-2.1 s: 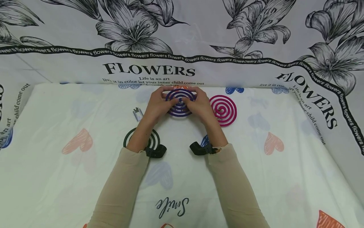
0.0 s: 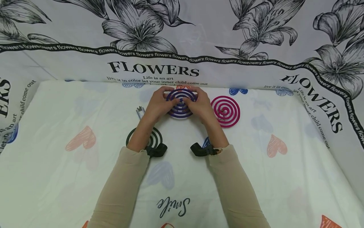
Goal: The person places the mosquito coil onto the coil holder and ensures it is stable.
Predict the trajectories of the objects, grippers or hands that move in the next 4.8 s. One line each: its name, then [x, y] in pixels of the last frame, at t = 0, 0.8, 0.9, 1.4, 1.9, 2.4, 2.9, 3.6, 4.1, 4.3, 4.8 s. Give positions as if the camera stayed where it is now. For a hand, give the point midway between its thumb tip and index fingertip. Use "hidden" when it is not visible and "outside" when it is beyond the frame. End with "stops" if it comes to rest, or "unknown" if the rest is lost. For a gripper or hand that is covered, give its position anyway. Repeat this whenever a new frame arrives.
left hand: [172, 94] [171, 93] [170, 92] [168, 90] [163, 88] [157, 95] [147, 102] [122, 118] [123, 131] [124, 134] [129, 146]
right hand: [182, 93] [182, 93] [182, 93] [183, 90] [183, 89] [179, 89] [178, 88] [147, 111] [140, 127] [139, 133] [139, 140]

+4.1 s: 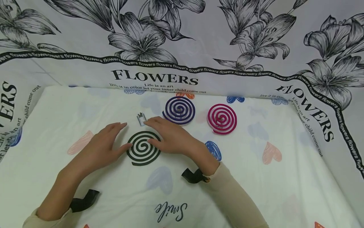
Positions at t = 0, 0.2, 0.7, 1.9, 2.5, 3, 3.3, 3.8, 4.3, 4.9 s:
dark green mosquito coil: [143, 148] [143, 148] [143, 148] [143, 148] [144, 147] [142, 146] [142, 144] [141, 140] [141, 134] [140, 119]
left hand: [124, 135] [125, 139] [130, 150] unknown
right hand: [141, 132] [140, 138] [140, 145] [144, 146] [144, 146] [143, 145] [142, 144] [142, 140] [142, 132] [140, 115]

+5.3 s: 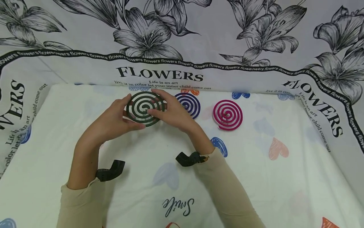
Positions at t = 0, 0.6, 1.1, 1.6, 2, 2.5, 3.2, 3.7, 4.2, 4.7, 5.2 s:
left hand: [136, 110] [129, 94] [129, 96] [132, 99] [132, 100] [132, 100] [134, 101] [134, 103] stops
right hand: [145, 100] [144, 92] [144, 93] [141, 95] [142, 95] [143, 96] [143, 97] stops

